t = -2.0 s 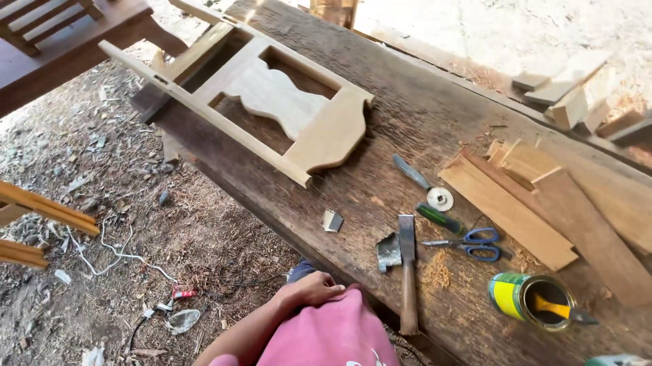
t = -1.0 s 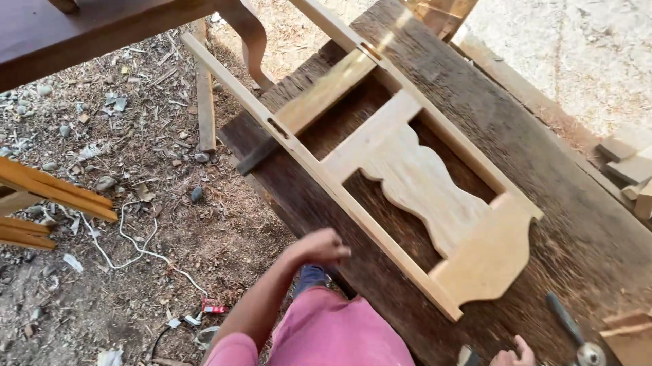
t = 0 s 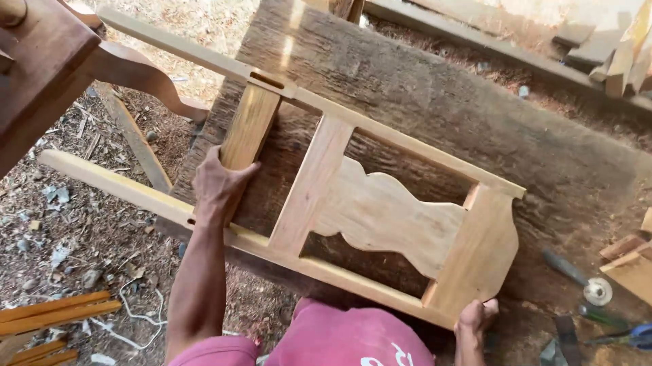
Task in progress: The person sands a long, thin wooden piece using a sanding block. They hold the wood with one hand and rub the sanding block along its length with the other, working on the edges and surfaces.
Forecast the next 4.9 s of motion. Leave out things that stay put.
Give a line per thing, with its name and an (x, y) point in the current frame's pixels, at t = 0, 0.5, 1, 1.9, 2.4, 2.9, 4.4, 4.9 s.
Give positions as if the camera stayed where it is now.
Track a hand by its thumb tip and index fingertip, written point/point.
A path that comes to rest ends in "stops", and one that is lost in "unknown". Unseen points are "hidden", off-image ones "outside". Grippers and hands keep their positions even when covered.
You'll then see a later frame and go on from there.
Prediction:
wooden chair back frame: (314, 187) (306, 217) (320, 219) (313, 230) (308, 245) (210, 332) (257, 225) (250, 205)
gray sanding block: (563, 267) (563, 267) (563, 267) (541, 251) (557, 339) outside (173, 227) (180, 223)
left hand: (259, 163)/(226, 150) (265, 207)/(239, 183) (255, 155)/(249, 129) (304, 282)/(267, 275) (344, 312)/(309, 289) outside (74, 258)/(87, 265) (91, 160)/(86, 160)
right hand: (475, 304)/(477, 299) (446, 319)/(467, 323) (455, 338)/(489, 333) (533, 268)/(535, 258) outside/(541, 312) outside (179, 255)/(185, 221) (185, 255)/(193, 218)

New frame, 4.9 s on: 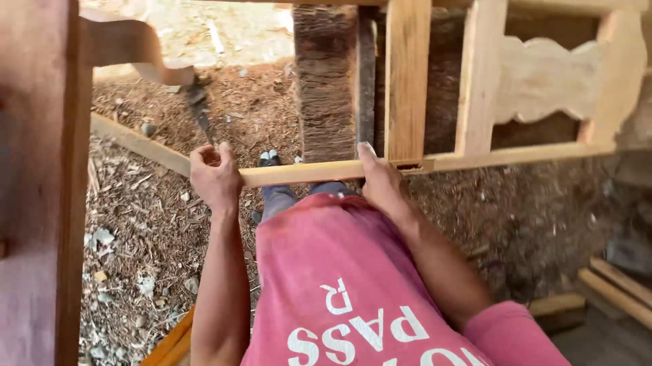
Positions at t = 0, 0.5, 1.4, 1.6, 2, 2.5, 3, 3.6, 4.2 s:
wooden chair back frame: (482, 79) (470, 72) (481, 82) (484, 76) (486, 82) (485, 81) (482, 79) stops
gray sanding block: (367, 153) (361, 157) (371, 162) (373, 160) (393, 177) (381, 163) (389, 165) (389, 163) (396, 170)
right hand: (380, 180)/(365, 145) (368, 189)/(360, 148) (390, 191)/(363, 157) (386, 184)/(362, 154) (409, 202)/(383, 170) (397, 184)/(372, 152) (402, 191)/(378, 157) (408, 189)/(377, 156) (411, 188)/(379, 157)

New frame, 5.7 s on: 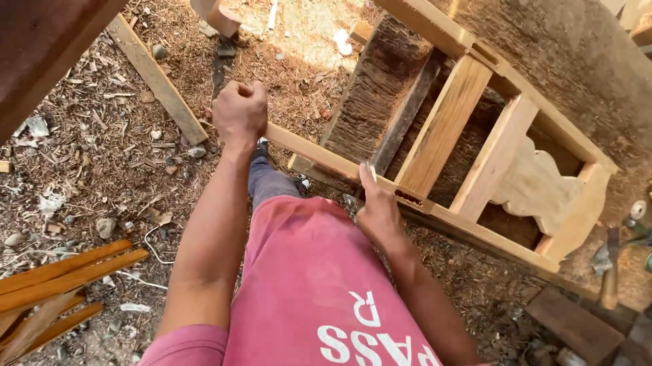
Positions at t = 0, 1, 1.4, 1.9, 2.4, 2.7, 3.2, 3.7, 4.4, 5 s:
wooden chair back frame: (496, 159) (506, 158) (506, 158) (509, 162) (512, 162) (519, 164) (513, 164) (508, 170) (507, 157) (509, 156)
gray sanding block: (370, 173) (342, 192) (363, 203) (334, 153) (340, 149) (338, 150) (327, 155) hidden hidden (292, 132)
left hand: (259, 88)/(256, 97) (318, 159)/(328, 130) (354, 218)/(346, 211) (328, 170)/(336, 156) (349, 157)/(343, 154) (340, 156)/(338, 147) (334, 170)/(328, 154) (319, 142)/(311, 154) (311, 141)/(309, 148) (289, 145)/(297, 127)
right hand: (376, 208)/(366, 167) (356, 215)/(340, 187) (379, 195)/(360, 188) (423, 178)/(432, 161) (417, 178)/(433, 161) (424, 182)/(434, 165) (419, 172)/(433, 159) (427, 179)/(433, 162) (424, 175)/(433, 160) (423, 174)/(433, 159)

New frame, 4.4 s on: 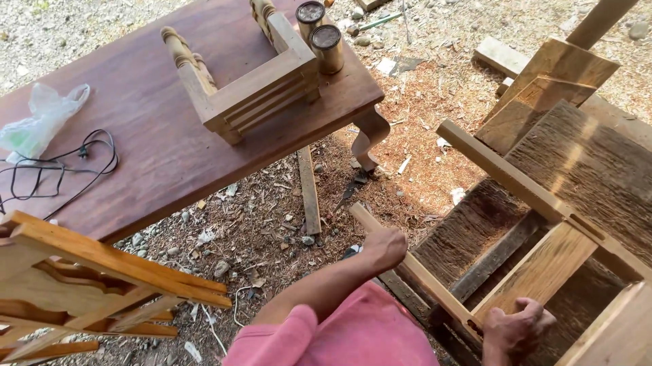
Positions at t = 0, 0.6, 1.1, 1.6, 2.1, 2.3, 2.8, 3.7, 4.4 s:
wooden chair back frame: (616, 336) (620, 336) (618, 347) (610, 348) (613, 349) (610, 348) (611, 347) (563, 313) (499, 293)
gray sanding block: hidden (389, 231) (381, 220) (375, 210) (369, 207) (364, 210) (365, 204) (364, 209) (362, 209)
left hand: (401, 243)/(398, 248) (383, 238)/(394, 229) (385, 230)/(375, 229) (361, 225)/(377, 216) (365, 220)/(363, 212) (347, 218)/(368, 209) (358, 213)/(359, 205) (359, 216)/(365, 205) (356, 213)/(353, 218)
right hand: (507, 319)/(518, 306) (506, 319)/(519, 305) (512, 323)/(520, 307) (508, 324)/(517, 307) (507, 321)/(517, 307) (506, 321)/(515, 306) (509, 325)/(515, 308) (436, 273)/(453, 268) (444, 291)/(452, 277)

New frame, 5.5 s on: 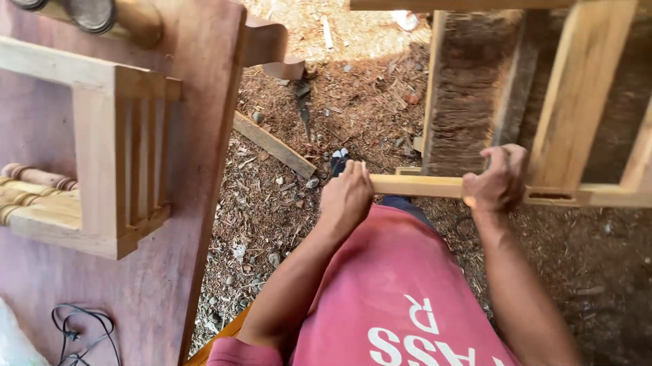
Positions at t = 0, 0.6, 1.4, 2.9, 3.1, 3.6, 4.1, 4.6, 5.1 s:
wooden chair back frame: (637, 153) outside outside outside outside outside outside outside outside
gray sanding block: (362, 168) (364, 175) (348, 176) (405, 184) (403, 175) (418, 181) (431, 171) (447, 189) (467, 180)
left hand: (366, 176)/(362, 170) (369, 183)/(361, 165) (353, 191)/(345, 167) (408, 198)/(398, 175) (409, 181)/(396, 159) (423, 197)/(411, 175) (434, 182)/(422, 160) (450, 206)/(441, 180) (478, 189)/(465, 172)
right hand: (476, 177)/(482, 160) (473, 182)/(480, 161) (473, 181)/(482, 161) (472, 184)/(486, 161) (475, 183)/(487, 161) (489, 192)/(500, 164) (528, 190)/(514, 167) (618, 215)/(609, 161) (616, 209)/(602, 162)

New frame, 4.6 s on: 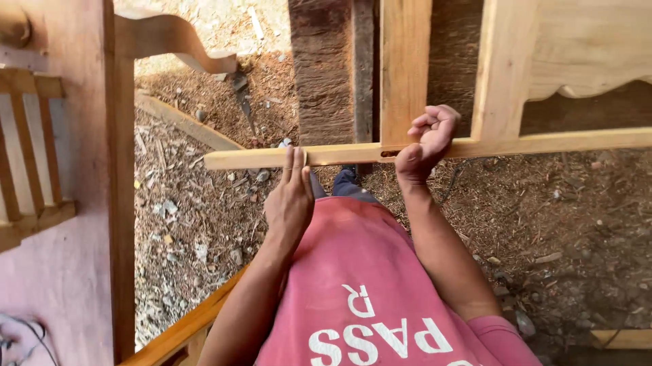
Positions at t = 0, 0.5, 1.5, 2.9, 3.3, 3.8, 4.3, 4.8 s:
wooden chair back frame: (506, 49) (509, 48) (496, 56) (461, 63) (455, 72) (463, 61) (477, 57) (485, 46)
gray sanding block: (302, 157) (323, 147) hidden hidden (296, 147) (269, 150) (270, 154) (302, 147)
left hand: (304, 173)/(298, 149) (329, 153)/(325, 140) (232, 165)/(227, 149) (229, 165)/(236, 159) (302, 162)/(295, 141) (279, 164)/(271, 144) (278, 167)/(271, 145) (291, 178)/(310, 162)
right hand: (414, 158)/(427, 111) (411, 152)/(422, 112) (405, 150)/(418, 109) (391, 133)/(405, 109) (390, 137)/(405, 111) (388, 137)/(402, 113) (393, 141)/(405, 116) (390, 134)/(410, 111)

